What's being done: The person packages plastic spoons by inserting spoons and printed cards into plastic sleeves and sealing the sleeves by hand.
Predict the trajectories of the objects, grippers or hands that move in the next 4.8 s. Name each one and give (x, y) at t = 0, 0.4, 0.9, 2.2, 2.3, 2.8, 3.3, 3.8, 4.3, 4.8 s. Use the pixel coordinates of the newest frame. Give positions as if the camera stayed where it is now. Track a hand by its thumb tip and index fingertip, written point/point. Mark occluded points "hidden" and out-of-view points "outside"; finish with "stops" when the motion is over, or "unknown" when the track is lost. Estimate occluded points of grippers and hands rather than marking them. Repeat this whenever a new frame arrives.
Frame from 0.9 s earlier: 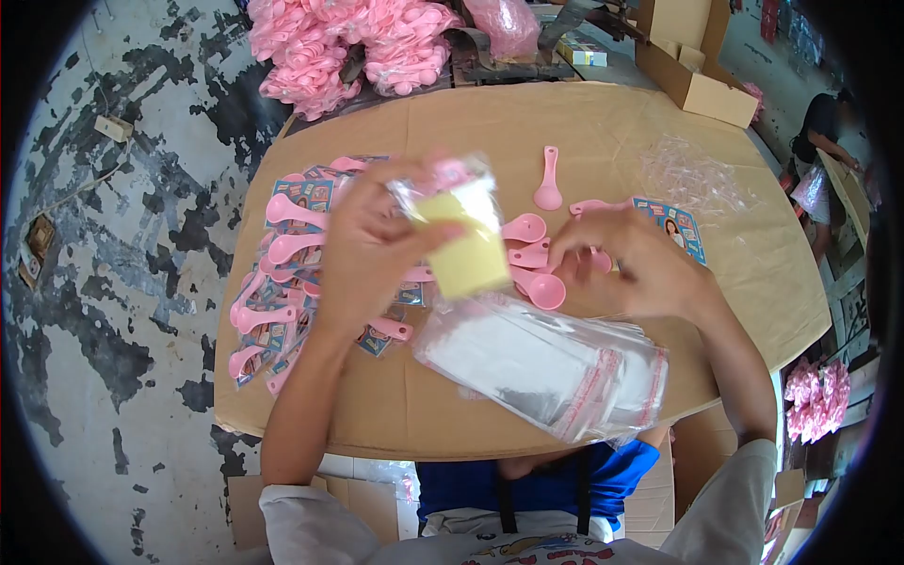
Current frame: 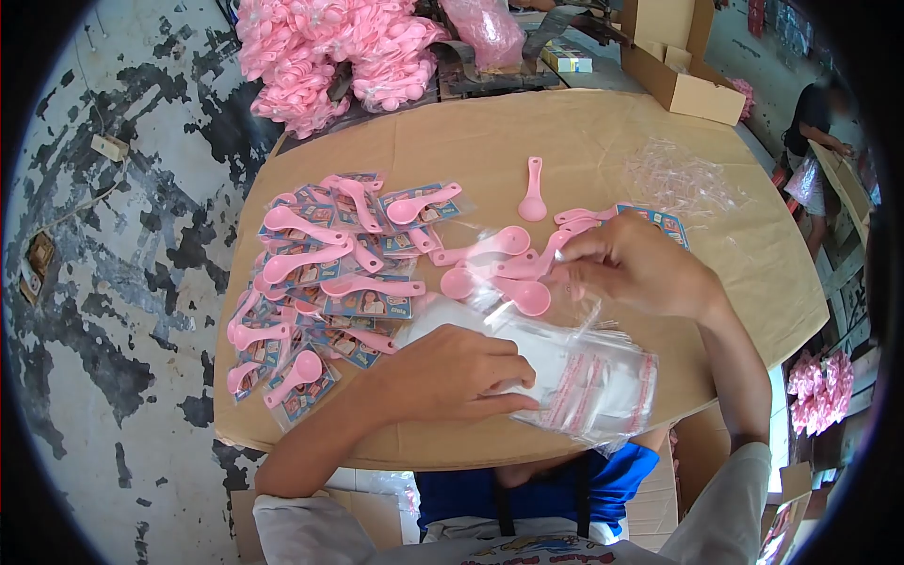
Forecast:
clear plastic sleeve: (523, 282) (509, 254) (459, 270) (414, 252) (416, 252) (420, 246) (405, 246) (348, 221) (380, 408) (433, 423)
blue printed card: (654, 226) (654, 226) (655, 230) (473, 494) (455, 510) (452, 508) (442, 486) (443, 471) (455, 457) (537, 316)
clear plastic sleeve: hidden hidden hidden (410, 456) (419, 463) (426, 464) (421, 438) (407, 424) (411, 429) (442, 457)
left hand: (525, 409)/(529, 380) (530, 325)/(539, 280) (503, 299)/(503, 266) (429, 242)/(457, 243) (431, 238)/(458, 244) (440, 241)/(467, 246) (413, 226)/(447, 238) (365, 206)/(406, 206) (379, 436)/(398, 423) (422, 461)/(440, 434)
right hand: (570, 278)/(564, 275) (564, 297)/(562, 314) (655, 224)/(657, 213) (524, 463)/(505, 453) (487, 502)/(475, 493) (492, 492)/(476, 483) (477, 473)/(479, 458) (481, 479)/(479, 453) (474, 456)/(471, 427) (563, 318)/(546, 284)

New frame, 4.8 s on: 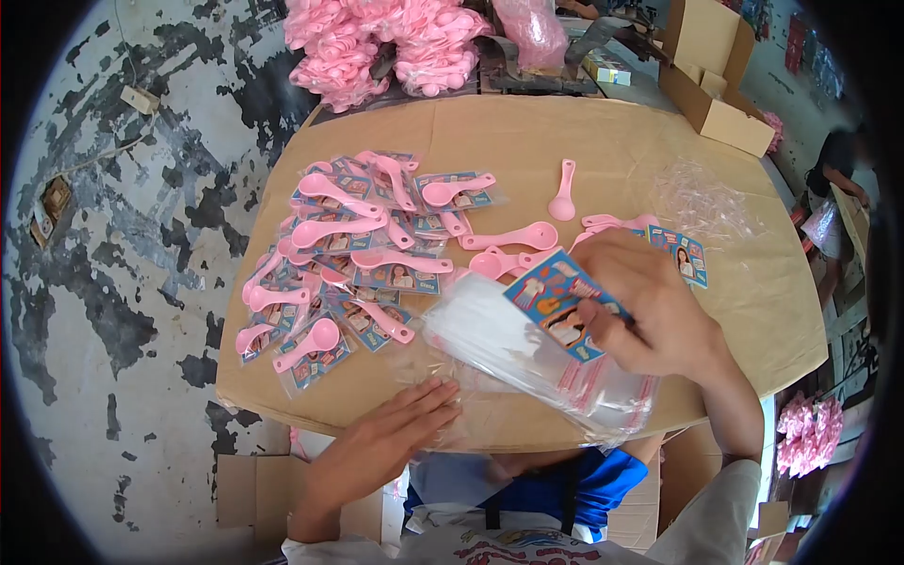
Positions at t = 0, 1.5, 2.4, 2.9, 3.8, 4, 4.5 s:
clear plastic sleeve: (445, 403) (434, 191) (481, 188) (483, 201) (509, 253) (485, 240) (400, 186)
blue printed card: (568, 304) (551, 230) (531, 255) (526, 237) (469, 250) (446, 236) (360, 181)
left hand: (429, 439)/(451, 415) (480, 194)/(485, 184) (541, 237)/(549, 216) (468, 186)/(508, 172) (561, 291)/(540, 219) (521, 254)/(506, 191) (399, 146)/(400, 124)
right hand: (590, 310)/(578, 276) (565, 248)/(552, 243) (568, 263)/(551, 245) (565, 280)/(540, 249) (599, 238)/(543, 245) (624, 195)/(566, 213) (581, 259)/(560, 266)

